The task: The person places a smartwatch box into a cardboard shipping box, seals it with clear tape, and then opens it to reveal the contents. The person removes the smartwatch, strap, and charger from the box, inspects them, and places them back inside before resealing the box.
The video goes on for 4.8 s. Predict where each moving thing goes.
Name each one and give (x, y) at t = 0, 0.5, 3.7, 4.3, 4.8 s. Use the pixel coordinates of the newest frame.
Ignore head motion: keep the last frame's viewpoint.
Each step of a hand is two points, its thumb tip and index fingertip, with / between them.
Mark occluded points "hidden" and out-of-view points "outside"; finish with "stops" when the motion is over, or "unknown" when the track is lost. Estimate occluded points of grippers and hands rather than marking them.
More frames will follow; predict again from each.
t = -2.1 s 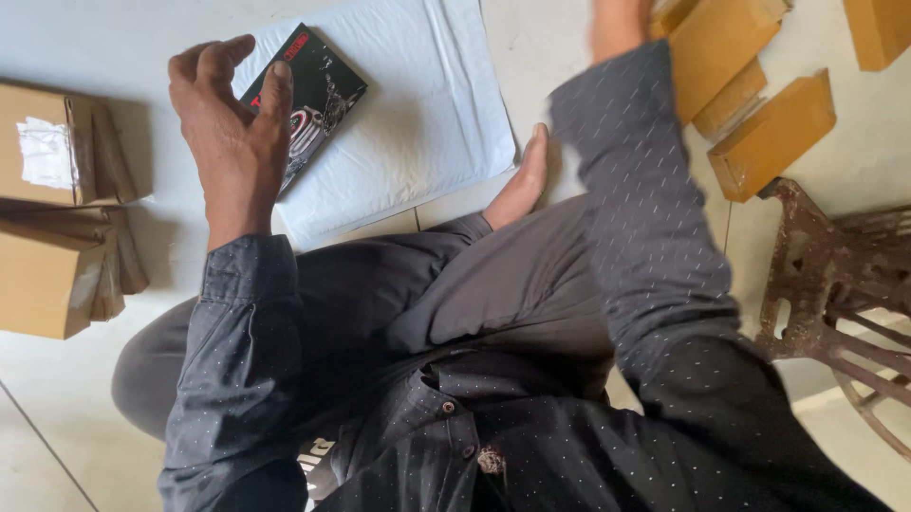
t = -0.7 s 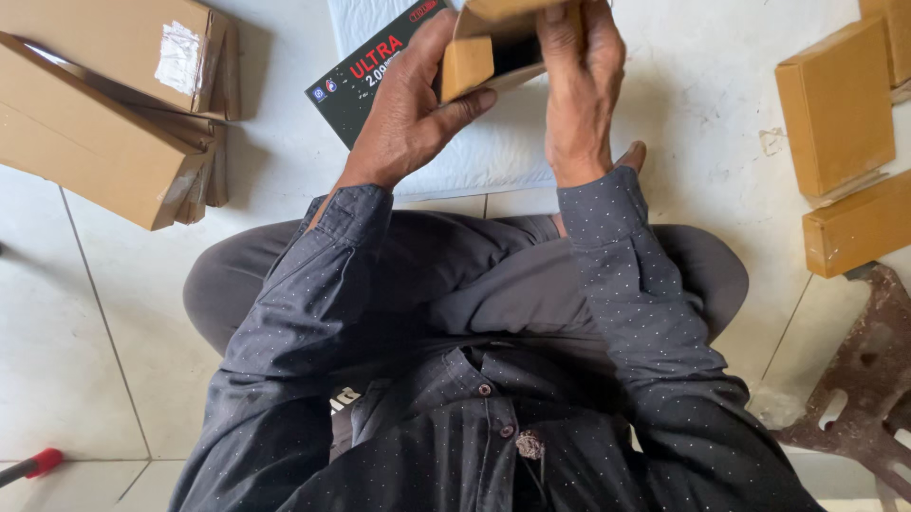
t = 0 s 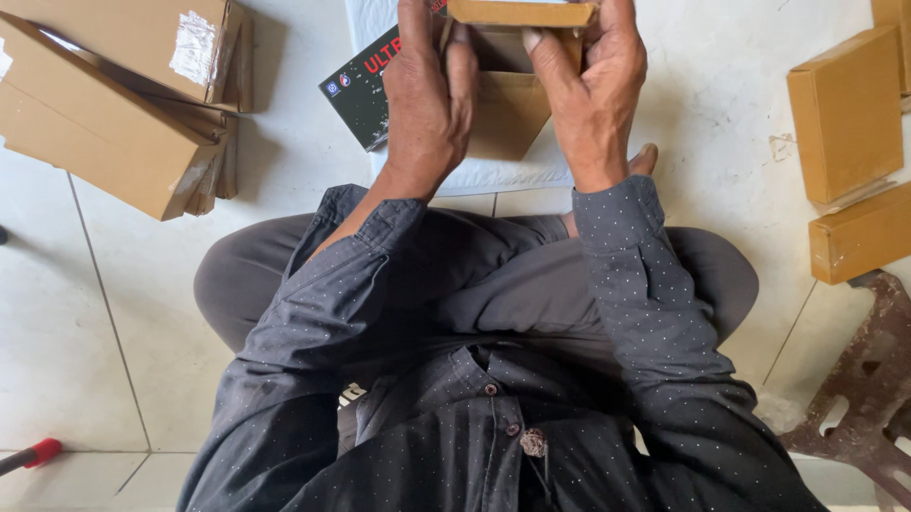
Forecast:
black smartwatch box: (382, 78) (382, 78) (575, 26) (624, 31) (500, 62)
small brown cardboard shipping box: (510, 82) (508, 87) (344, 53) (466, 100) (494, 113)
left hand: (462, 33)/outside (446, 56)/(457, 32) outside/(267, 21) (437, 36)/outside (502, 66)/(504, 15)
right hand: (535, 33)/outside (541, 52)/outside (687, 3)/outside outside/(816, 3) (520, 87)/(510, 23)

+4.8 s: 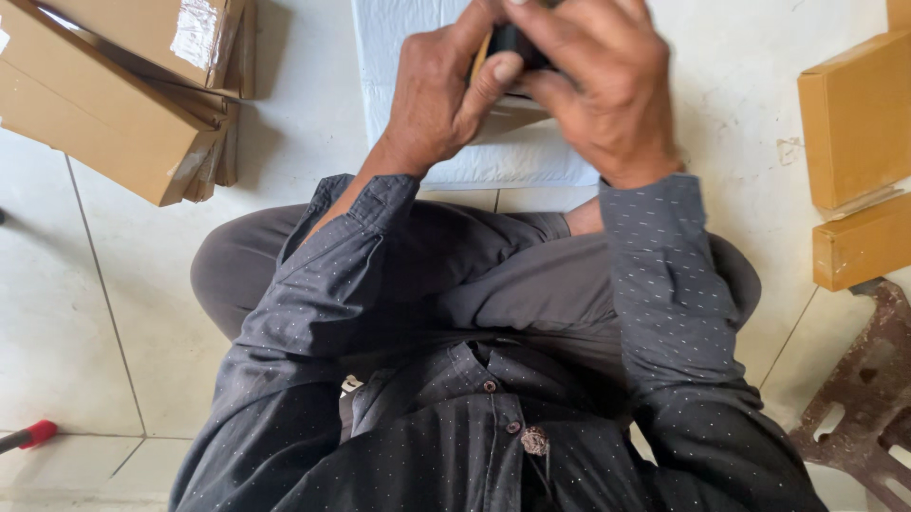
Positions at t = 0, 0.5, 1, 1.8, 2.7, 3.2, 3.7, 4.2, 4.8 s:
black smartwatch box: (518, 46) (500, 30) hidden hidden hidden hidden hidden hidden hidden
small brown cardboard shipping box: (505, 102) (480, 86) (481, 124) (481, 139) (477, 145) (477, 153) (499, 123) (485, 105) (472, 109)
left hand: (516, 53)/(519, 4) outside/(432, 28) outside/(463, 2) (474, 18)/outside (459, 17)/(471, 31) (469, 44)/(460, 53) (509, 58)/(490, 7) (489, 38)/(472, 9) (469, 28)/(452, 4)
right hand: (532, 78)/(526, 11) (505, 51)/outside (524, 20)/(533, 21) (550, 17)/(530, 20) (519, 39)/(515, 35) (513, 47)/(518, 57) (538, 9)/(542, 25) (519, 26)/(520, 14) (529, 14)/outside

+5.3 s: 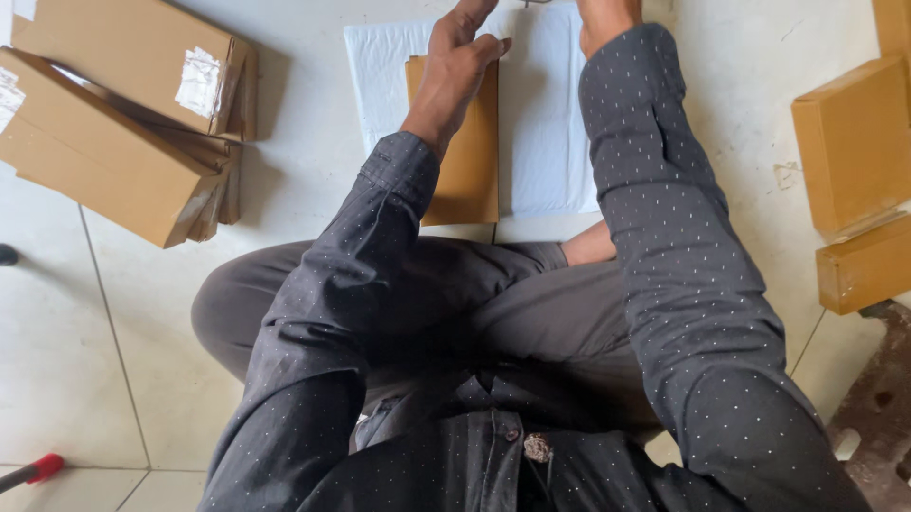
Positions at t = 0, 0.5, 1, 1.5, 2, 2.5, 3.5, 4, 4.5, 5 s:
small brown cardboard shipping box: (461, 142) (461, 142) (461, 142) (461, 142) (455, 141) (461, 156) (478, 165) (488, 170) (480, 158) (478, 169)
strip of clear tape: hidden hidden (510, 8) (495, 18) (472, 60) (458, 84) (473, 118) (489, 139) (483, 127) (479, 141)
left hand: (499, 45)/outside (486, 54)/outside (478, 31)/outside (469, 44)/outside (443, 119)/(434, 47) (450, 134)/(432, 83) (460, 147)/(446, 119) (470, 152)/(455, 128) (468, 148)/(449, 118) (467, 152)/(444, 131)

